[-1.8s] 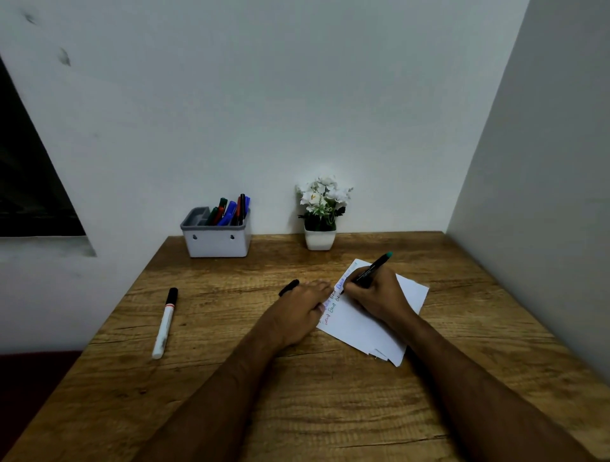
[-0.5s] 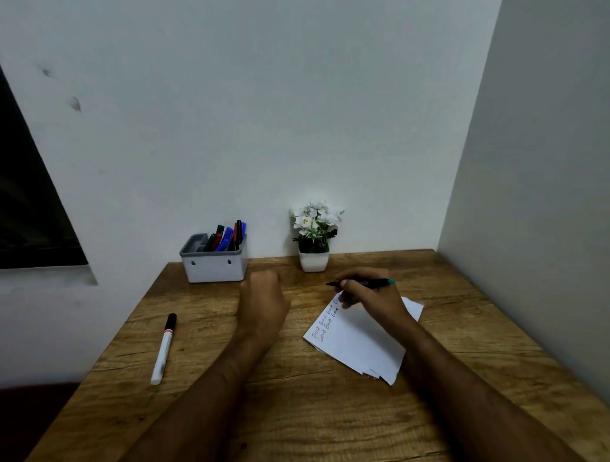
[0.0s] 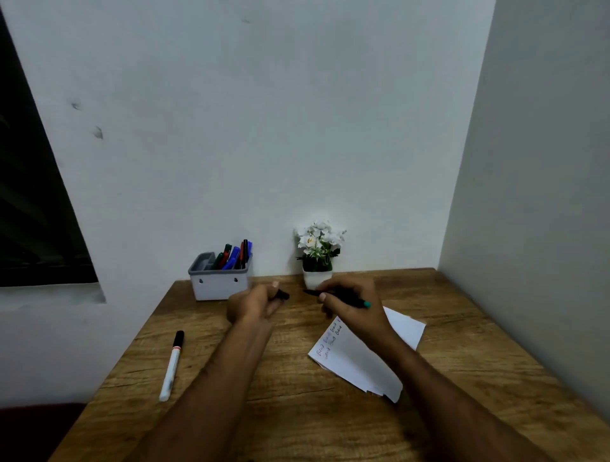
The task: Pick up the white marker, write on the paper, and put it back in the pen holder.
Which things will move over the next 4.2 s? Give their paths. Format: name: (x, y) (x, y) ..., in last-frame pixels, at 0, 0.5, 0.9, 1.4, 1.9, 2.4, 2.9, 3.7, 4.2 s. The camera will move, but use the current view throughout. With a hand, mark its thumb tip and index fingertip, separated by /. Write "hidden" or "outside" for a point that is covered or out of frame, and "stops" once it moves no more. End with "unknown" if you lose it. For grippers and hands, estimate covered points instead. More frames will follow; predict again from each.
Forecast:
black pen with green end: (339, 298) (323, 308) (320, 303) (286, 300) (200, 275) (182, 240) (193, 259) (193, 266) (193, 266)
slim black pen cap: (281, 294) (292, 302) (291, 299) (262, 297) (177, 253) (169, 219) (186, 247) (187, 255) (187, 255)
left hand: (281, 287)/(275, 287) (292, 300)/(286, 297) (289, 298)/(284, 292) (265, 295)/(262, 289) (192, 254)/(179, 247) (179, 221)/(171, 214) (197, 249)/(187, 240) (192, 276)/(180, 268) (183, 331)/(173, 320)
right hand: (321, 295)/(316, 289) (308, 306)/(304, 299) (302, 300)/(303, 302) (270, 302)/(267, 291) (236, 304)/(230, 286) (207, 296)/(204, 279) (211, 295)/(209, 280) (213, 299)/(211, 283) (220, 318)/(217, 302)

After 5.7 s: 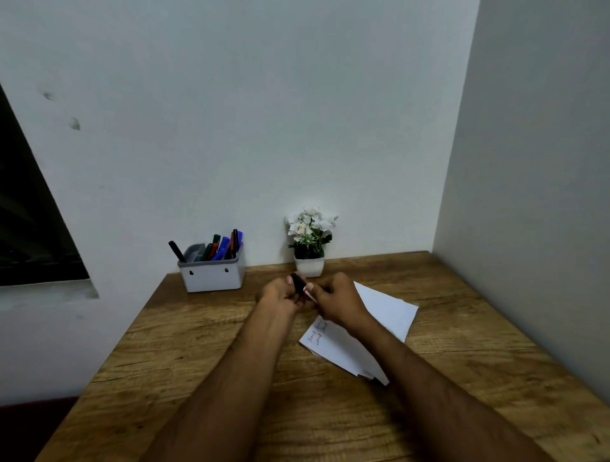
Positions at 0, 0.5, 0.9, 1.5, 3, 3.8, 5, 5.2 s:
white marker: (310, 295) (333, 298) (364, 265) (354, 281) (351, 288) (353, 286) (361, 277) (359, 273)
thick black marker cap: (297, 283) (293, 292) (289, 299) (283, 309) (284, 310) (284, 311) hidden hidden
left hand: (293, 283)/(300, 276) (287, 292)/(276, 296) (291, 297)/(292, 297) (316, 321)/(323, 317) (316, 320)/(328, 301) (316, 320)/(328, 300) (309, 317)/(323, 314) (295, 301)/(301, 303)
right hand: (308, 285)/(310, 303) (322, 279)/(322, 287) (357, 271)/(349, 261) (341, 293)/(343, 297) (339, 303)/(337, 306) (340, 300)/(341, 305) (344, 284)/(343, 295) (342, 281)/(341, 285)

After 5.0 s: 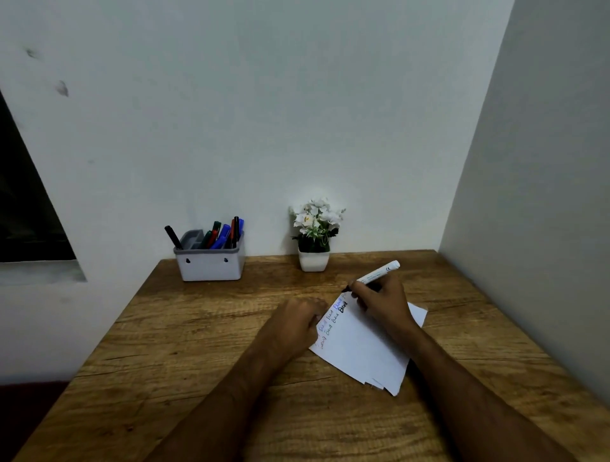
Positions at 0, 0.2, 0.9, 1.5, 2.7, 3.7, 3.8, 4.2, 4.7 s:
white marker: (372, 276) (370, 272) (379, 287) (340, 281) (262, 258) (179, 226) (182, 235) hidden hidden
thick black marker cap: hidden hidden hidden (286, 285) (225, 255) (169, 201) (171, 210) (174, 224) (178, 244)
stack of white paper: (367, 338) (367, 338) (363, 334) (358, 320) stops
left hand: (314, 315)/(328, 312) (299, 297)/(305, 299) (287, 305)/(288, 306) (286, 276)/(277, 281) (237, 254)/(225, 251) (182, 207)/(180, 196) (188, 217)/(184, 205) (186, 208)/(181, 202) (251, 252)/(241, 238)
right hand: (353, 282)/(351, 294) (350, 279)/(349, 283) (357, 287)/(358, 295) (322, 280)/(321, 279) (260, 258)/(260, 258) (184, 215)/(186, 216) (186, 218)/(189, 217) (197, 218)/(199, 211) (283, 247)/(284, 239)

